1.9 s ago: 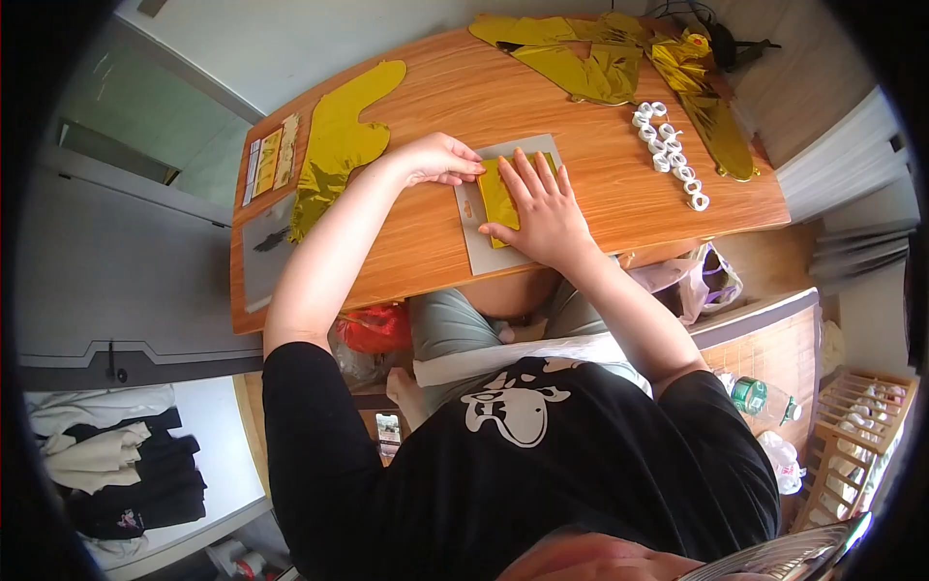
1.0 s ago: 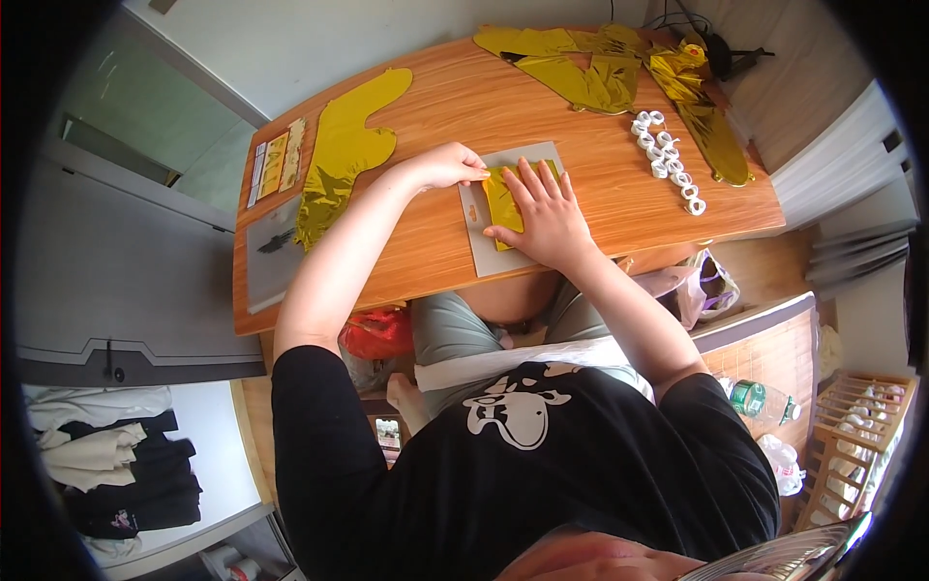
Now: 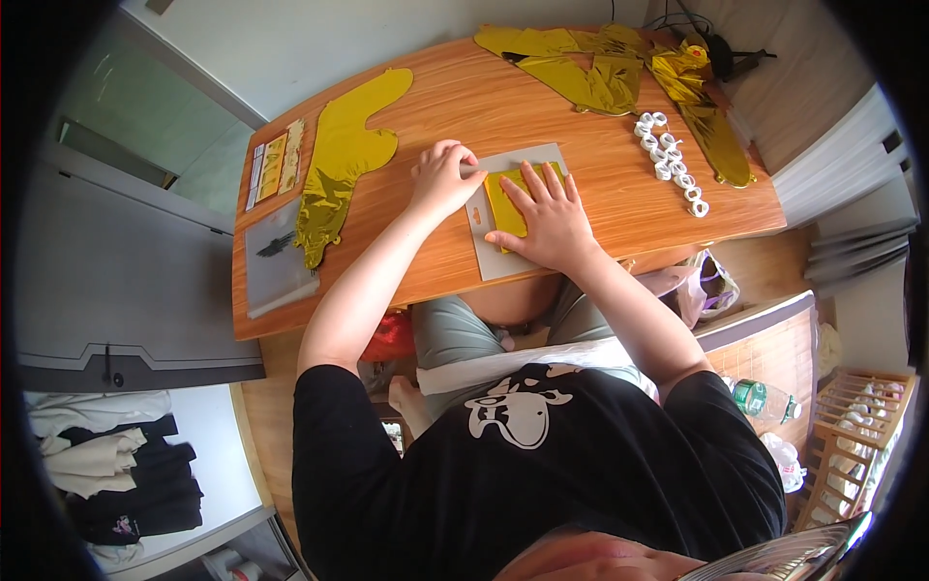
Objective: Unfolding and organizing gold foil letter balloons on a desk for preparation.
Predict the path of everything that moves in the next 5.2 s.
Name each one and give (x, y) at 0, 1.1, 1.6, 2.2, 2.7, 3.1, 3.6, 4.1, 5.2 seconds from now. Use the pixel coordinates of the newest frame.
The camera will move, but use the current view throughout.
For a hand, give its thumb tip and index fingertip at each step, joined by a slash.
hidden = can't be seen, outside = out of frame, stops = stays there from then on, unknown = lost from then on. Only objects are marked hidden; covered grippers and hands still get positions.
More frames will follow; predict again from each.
clear plastic bag with warning text: (279, 257) (279, 257) (279, 257) (279, 257) (279, 257) (293, 264) hidden hidden (385, 231)
left hand: (479, 172)/(470, 162) (513, 246)/(499, 176) (511, 251)/(498, 174) (513, 259)/(493, 167) (415, 234)/(384, 177) (275, 262)/(269, 274) (260, 269)/(261, 278) (233, 279)/(239, 283) (390, 286)/(362, 274)
right hand: (490, 238)/(508, 176) (528, 183)/(528, 149) unknown

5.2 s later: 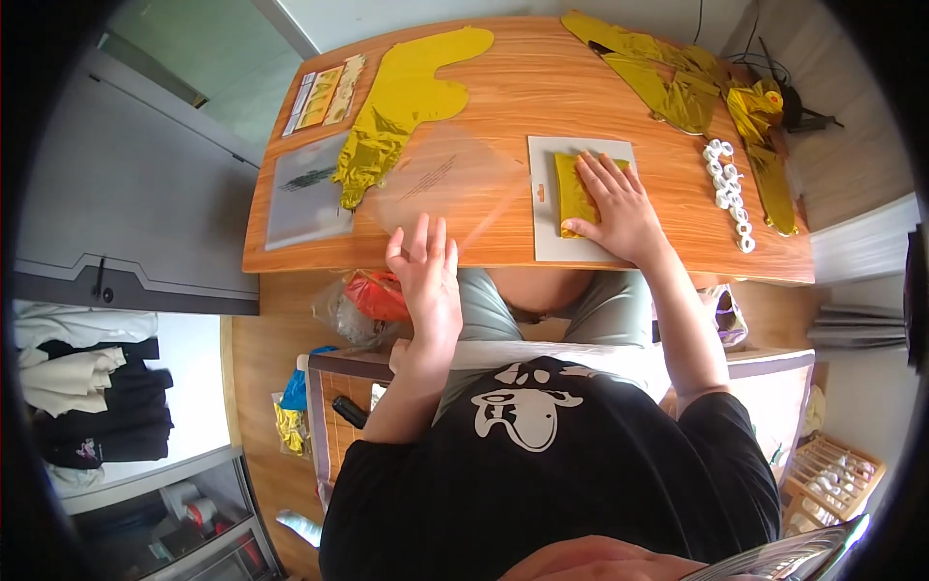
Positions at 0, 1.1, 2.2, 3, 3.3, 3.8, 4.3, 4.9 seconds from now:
folded gold foil balloon: (586, 195) (585, 195) (607, 183) (585, 194) (576, 198) (555, 196) (529, 193) (528, 197)
grey backing card with hang hole: (584, 199) (582, 201) (604, 186) (583, 197) (574, 201) (553, 199) (525, 199) (519, 199)
clear plastic bag with warning text: (443, 186) (465, 176) (481, 202) stops
left hand: (435, 246)/(404, 226) (507, 235)/(537, 222) (528, 211)/(508, 168) (534, 194)/(503, 157) (529, 190)/(507, 154) (527, 192)/(501, 157) (516, 197)/(492, 156) (523, 201)/(499, 158)
right hand: (566, 223)/(586, 158) (563, 224)/(584, 158) (571, 194)/(617, 151) unknown

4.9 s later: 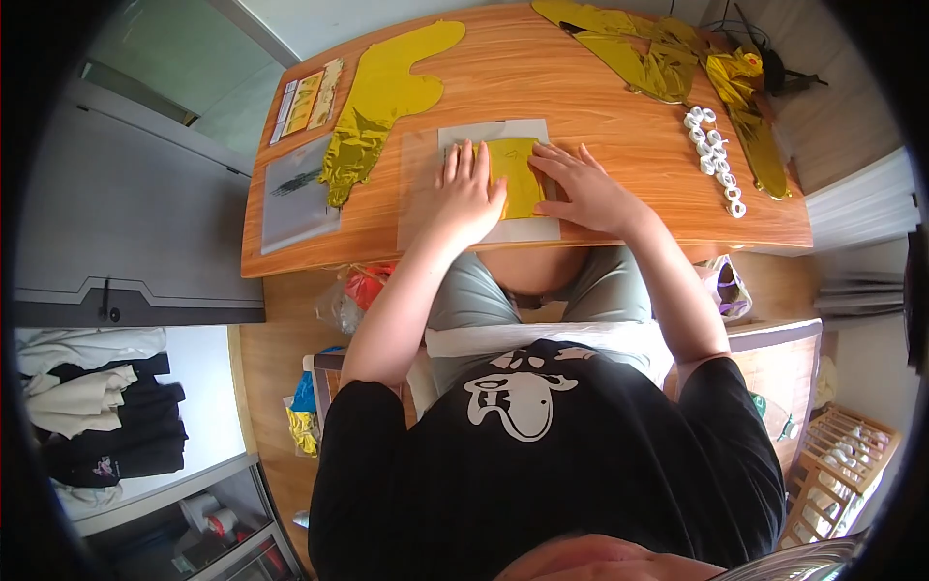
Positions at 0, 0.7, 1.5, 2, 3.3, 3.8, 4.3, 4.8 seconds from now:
folded gold foil balloon: (508, 179) (497, 181) (497, 180) (497, 181) (495, 182) (497, 181) (487, 183) (483, 185)
grey backing card with hang hole: (499, 182) (490, 183) (490, 185) (489, 186) (491, 184) (493, 184) (478, 187) (479, 189)
left hand: (504, 184)/(477, 144) (490, 210)/(474, 143) (480, 215)/(473, 142) (473, 230)/(472, 140) (461, 228)/(477, 146) (466, 230)/(474, 144) (464, 228)/(474, 145) (496, 205)/(480, 148)
right hand: (543, 204)/(535, 153) (531, 218)/(526, 159) (523, 236)/(509, 221) (511, 249)/(495, 221) (530, 215)/(521, 181) (540, 222)/(531, 154) (521, 225)/(514, 157) (529, 221)/(525, 167)

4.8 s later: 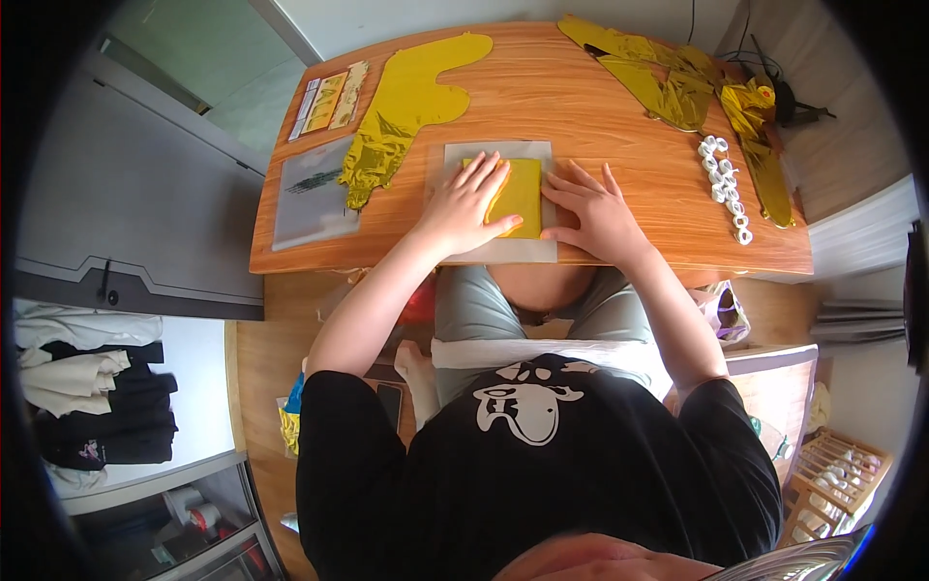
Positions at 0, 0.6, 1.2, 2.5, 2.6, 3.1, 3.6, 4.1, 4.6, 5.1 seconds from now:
folded gold foil balloon: (504, 199) (488, 200) (534, 219) (570, 207) (572, 201) (576, 200) (575, 201) (573, 201) (573, 196) (578, 189)
grey backing card with hang hole: (499, 202) (483, 203) (531, 221) (562, 208) (563, 204) (568, 201) (567, 203) (566, 205) (567, 200) (572, 193)
clear plastic bag with warning text: (495, 202) (488, 203) (535, 223) (564, 212) (564, 209) (569, 206) (568, 207) (568, 208) (568, 204) (582, 188)
thin clear straw: hidden hidden (794, 194) (712, 200) (648, 254) (643, 236) (617, 237) (605, 228) hidden hidden
left hand: (514, 220)/(502, 162) (513, 222)/(506, 165) (539, 264)/(569, 202) (580, 245)/(575, 172) (582, 236)/(577, 170) (587, 235)/(579, 166) unknown
right hand: (547, 237)/(546, 184) (541, 223)/(528, 197) (780, 221)/(785, 217) (730, 232)/(731, 223) (678, 268)/(680, 259) (648, 260)/(651, 255) (629, 255)/(632, 248) (604, 276)/(624, 245) (582, 284)/(595, 250) (548, 259)/(546, 248)

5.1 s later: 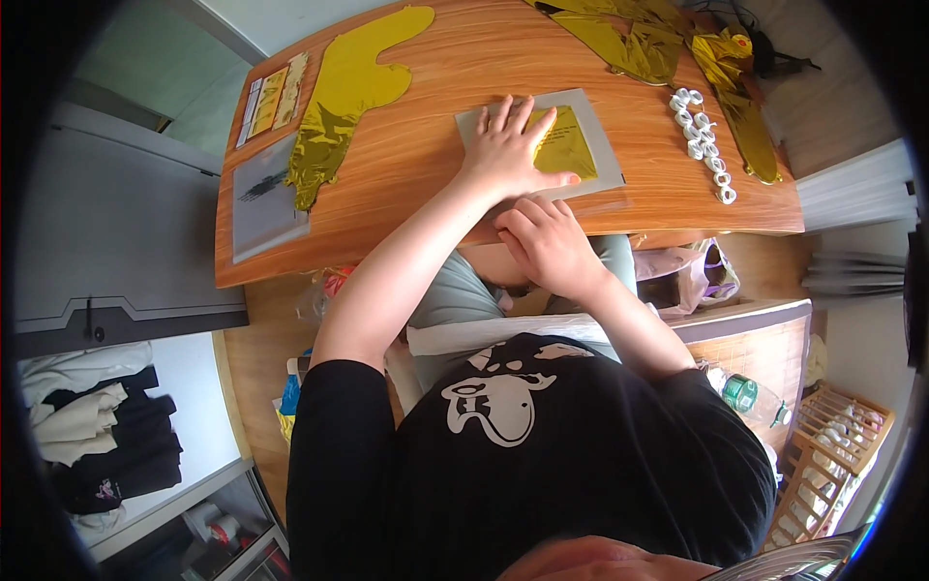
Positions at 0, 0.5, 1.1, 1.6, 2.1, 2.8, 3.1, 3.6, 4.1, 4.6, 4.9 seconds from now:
folded gold foil balloon: (538, 158) (543, 150) (538, 187) (535, 204) (527, 209) (520, 216) (521, 212) (519, 214) (520, 222) (519, 235) (528, 228)
grey backing card with hang hole: (532, 162) (537, 153) (532, 189) (532, 205) (525, 209) (520, 214) (520, 211) (518, 211) (519, 218) (518, 231) (526, 223)
clear plastic bag with warning text: (540, 157) (539, 157) (533, 192) (532, 207) (525, 209) (520, 214) (520, 211) (518, 211) (519, 218) (518, 231) (526, 223)
thin clear peel-off strip: (559, 203) (561, 202) (664, 307) hidden hidden hidden hidden hidden hidden hidden hidden
right hand: (509, 238)/(506, 226) (511, 236)/(512, 229) (695, 306)/(692, 269) (587, 264)/(583, 250) (588, 264)/(582, 251) (591, 269)/(594, 263) (592, 262)/(602, 265) (595, 255)/(604, 256) (600, 257)/(598, 256) (597, 262)/(593, 267) (602, 263)/(597, 268)

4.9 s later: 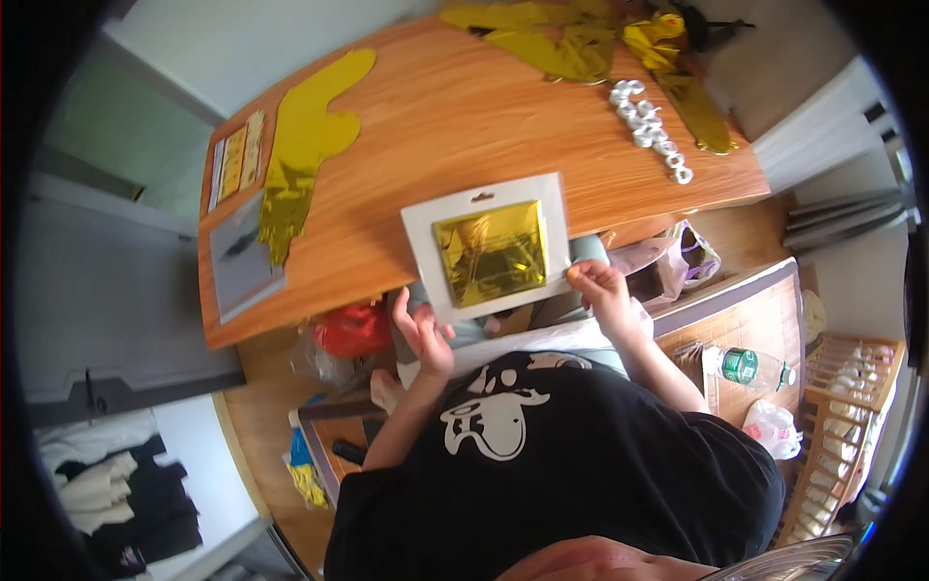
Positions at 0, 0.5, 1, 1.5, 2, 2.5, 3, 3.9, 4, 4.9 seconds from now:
folded gold foil balloon: (491, 253) (522, 272) (572, 349) (704, 388) (694, 391) hidden hidden hidden hidden hidden
grey backing card with hang hole: (488, 248) (523, 268) (573, 345) (706, 384) (699, 391) hidden hidden hidden hidden hidden
clear plastic bag with warning text: (488, 248) (523, 268) (573, 345) (706, 384) (699, 391) hidden hidden hidden hidden hidden
thin clear peel-off strip: hidden hidden hidden hidden hidden hidden (607, 333) (414, 354) (403, 345) (367, 340)
left hand: (419, 321)/(413, 292) (488, 296)/(514, 274) (522, 340)/(523, 326) (542, 373)/(557, 358) (544, 364)/(555, 369) (542, 350)/(551, 361) (561, 360)/(567, 329) (406, 368)/(412, 354) (391, 355)/(396, 344) (369, 348)/(368, 348)
right hand: (568, 271)/(565, 277) (576, 326)/(578, 327) (624, 375)/(648, 330) (716, 407)/(720, 402) (683, 414)/(686, 411) (695, 388)/(716, 378) (622, 350)/(622, 339) (416, 351)/(412, 349) (405, 342)/(403, 339) (365, 330)/(368, 328)

